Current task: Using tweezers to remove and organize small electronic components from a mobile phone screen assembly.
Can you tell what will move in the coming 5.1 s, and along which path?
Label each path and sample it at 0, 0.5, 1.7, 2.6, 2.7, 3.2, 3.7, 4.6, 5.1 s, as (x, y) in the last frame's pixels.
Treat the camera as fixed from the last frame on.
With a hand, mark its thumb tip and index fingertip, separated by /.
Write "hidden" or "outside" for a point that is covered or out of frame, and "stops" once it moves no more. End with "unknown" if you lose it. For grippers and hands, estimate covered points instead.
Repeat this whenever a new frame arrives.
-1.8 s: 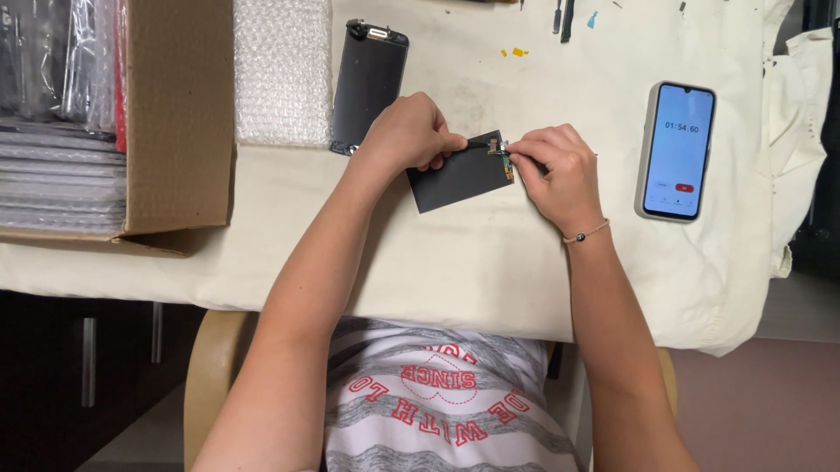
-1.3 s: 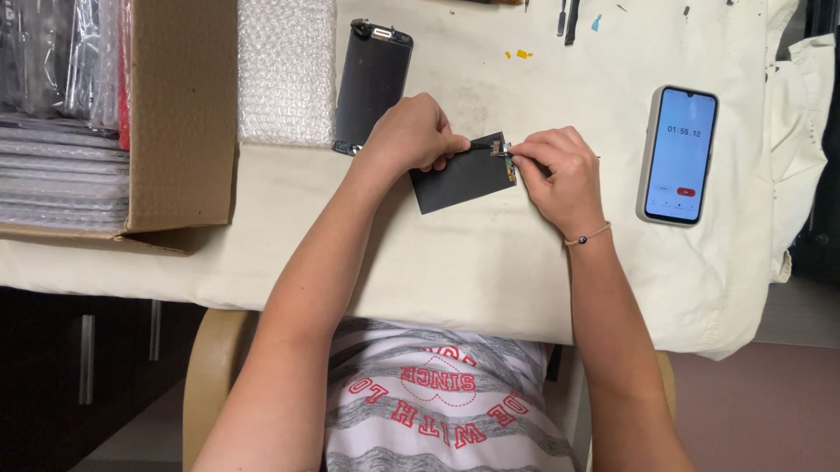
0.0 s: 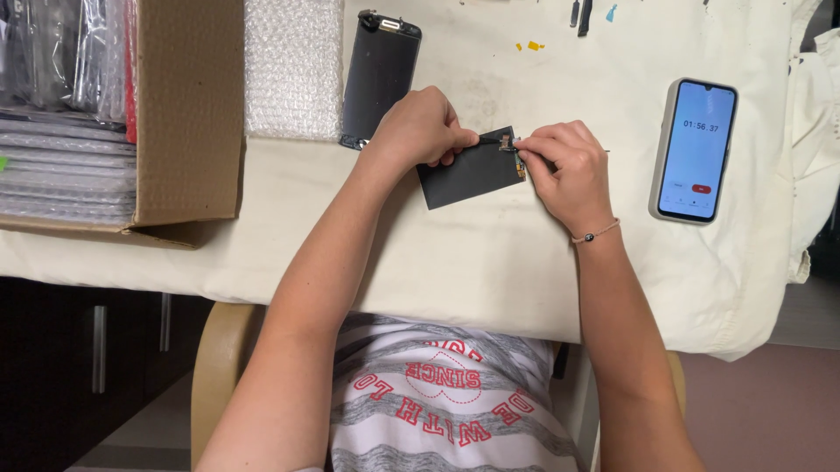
black straight tweezers: (480, 139) (479, 141) (480, 139) (479, 140) (479, 141) (479, 141) (479, 141) (477, 157) (440, 175)
dark tweezers with curved silver tips: (551, 151) (551, 153) (553, 152) (554, 154) (552, 154) (555, 156) (551, 159) (578, 170) (548, 180)
left hand: (470, 142)/(458, 154) (472, 141)/(448, 159) (472, 141)/(449, 158) (471, 141)/(449, 158) (471, 141)/(448, 158) (472, 142)/(448, 158) (472, 142)/(449, 158) (470, 152)/(446, 169) (402, 197)/(419, 173)
right hand: (524, 149)/(519, 147) (525, 147)/(516, 146) (529, 147)/(522, 148) (529, 146)/(522, 148) (528, 146)/(520, 148) (529, 148)/(521, 149) (526, 148)/(518, 150) (555, 176)/(557, 140) (506, 175)/(511, 146)

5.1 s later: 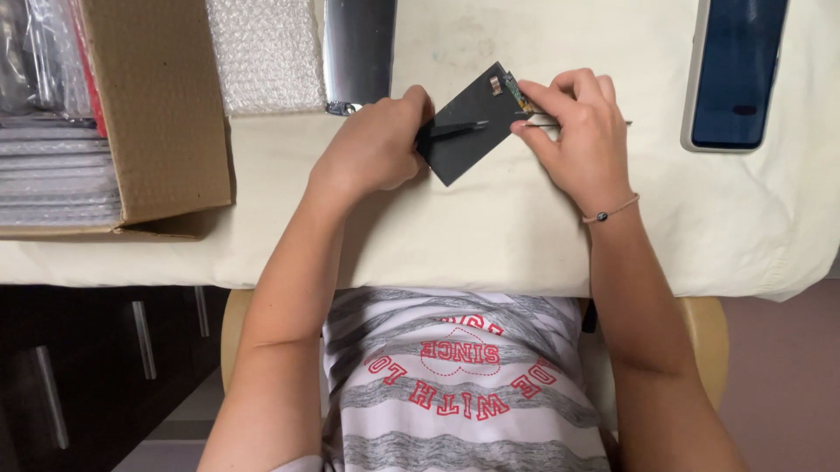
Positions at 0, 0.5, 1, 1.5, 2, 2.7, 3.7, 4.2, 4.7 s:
black phone display panel with flex circuit: (470, 125) (495, 136) stops
black straight tweezers: (444, 130) (466, 69) (457, 95) (456, 99) (456, 101) (453, 88) stops
dark tweezers with curved silver tips: (567, 125) (554, 97) (553, 103) (556, 104) (565, 96) (570, 96) (570, 85) stops
left hand: (403, 159)/(420, 130) (445, 70)/(436, 107) (445, 95)/(432, 121) (444, 102)/(431, 125) (441, 104)/(438, 116) (441, 89)/(437, 105) stops
right hand: (519, 123)/(522, 89) (542, 93)/(501, 78) (542, 103)/(501, 81) (534, 105)/(510, 70) (543, 91)/(529, 75) (540, 86)/(525, 80) (534, 79)/(521, 81) stops

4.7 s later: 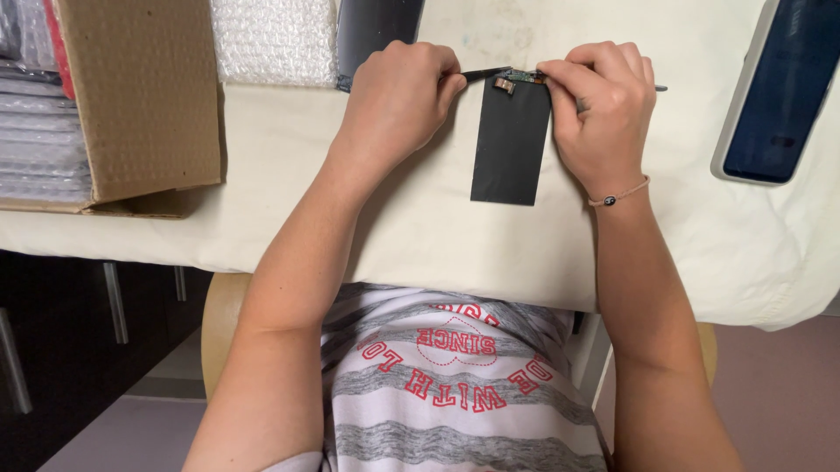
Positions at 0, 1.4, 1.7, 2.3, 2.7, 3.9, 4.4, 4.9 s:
black straight tweezers: (471, 75) (485, 98) (486, 97) (482, 103) (482, 104) (483, 101) (484, 101) (477, 69)
dark tweezers with curved silver tips: (589, 85) (578, 84) (577, 86) (577, 86) (576, 85) (555, 87) (553, 86) (504, 116)
left hand: (455, 76)/(449, 91) (472, 104)/(451, 102) (476, 99)/(457, 100) (471, 109)/(457, 119) (466, 106)/(456, 125) (468, 102)/(460, 124) (468, 103)/(459, 126) (463, 80)/(444, 103)
right hand: (558, 68)/(541, 71) (544, 72)/(525, 75) (542, 73)/(525, 75) (544, 74)/(526, 75) (543, 73)/(525, 74) (524, 77)/(505, 76) (526, 76)/(509, 69) (480, 106)/(455, 100)

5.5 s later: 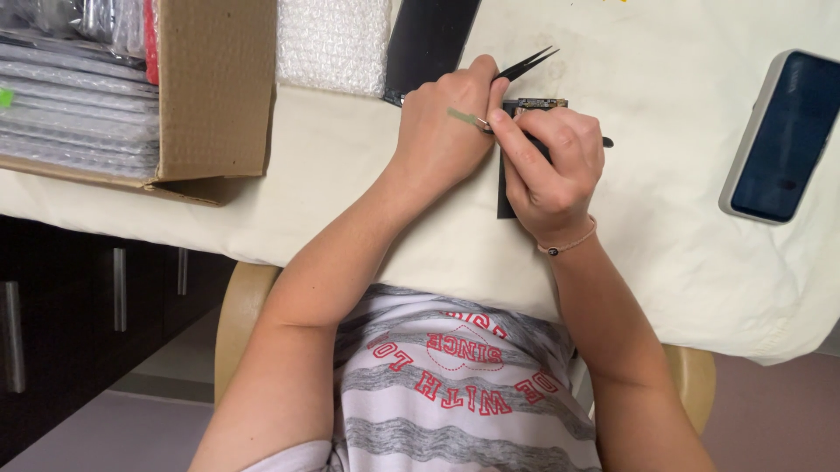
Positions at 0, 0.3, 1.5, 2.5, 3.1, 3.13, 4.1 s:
black straight tweezers: (514, 71) (508, 64) (533, 75) (541, 83) (537, 83) (537, 83) (491, 107)
dark tweezers with curved silver tips: (543, 135) (544, 138) (537, 144) (542, 137) (547, 134) (548, 134) (601, 117)
small green film strip: (462, 117) (471, 119) (485, 113) (491, 121) (490, 121) (489, 121) (444, 94)
left hand: (498, 82)/(479, 97) (494, 75)/(475, 92) (520, 82)/(500, 105) (523, 93)/(506, 110) (520, 94)/(504, 106) (520, 94)/(504, 106) (479, 102)/(462, 113)
right hand: (517, 122)/(499, 114) (517, 123)/(503, 115) (512, 125)/(504, 126) (524, 123)/(513, 118) (528, 124)/(522, 110) (528, 125)/(523, 110) (574, 105)/(562, 97)

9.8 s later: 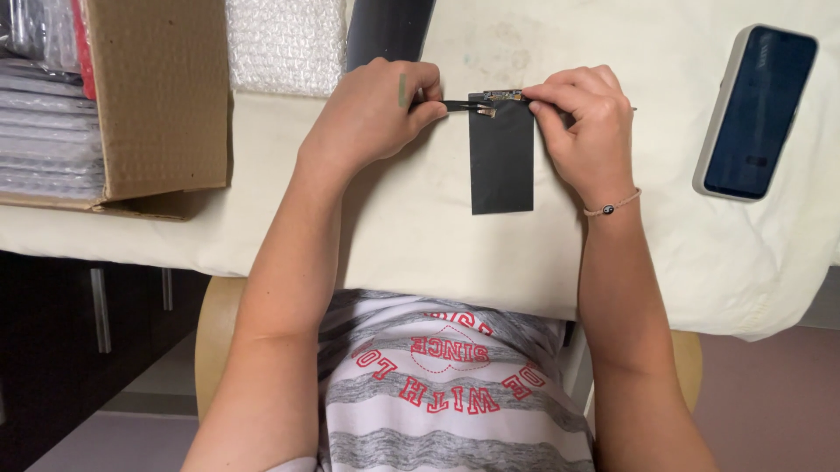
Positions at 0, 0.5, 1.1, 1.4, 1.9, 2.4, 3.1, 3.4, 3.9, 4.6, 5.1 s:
dark tweezers with curved silver tips: (568, 106) (569, 105) (563, 108) stops

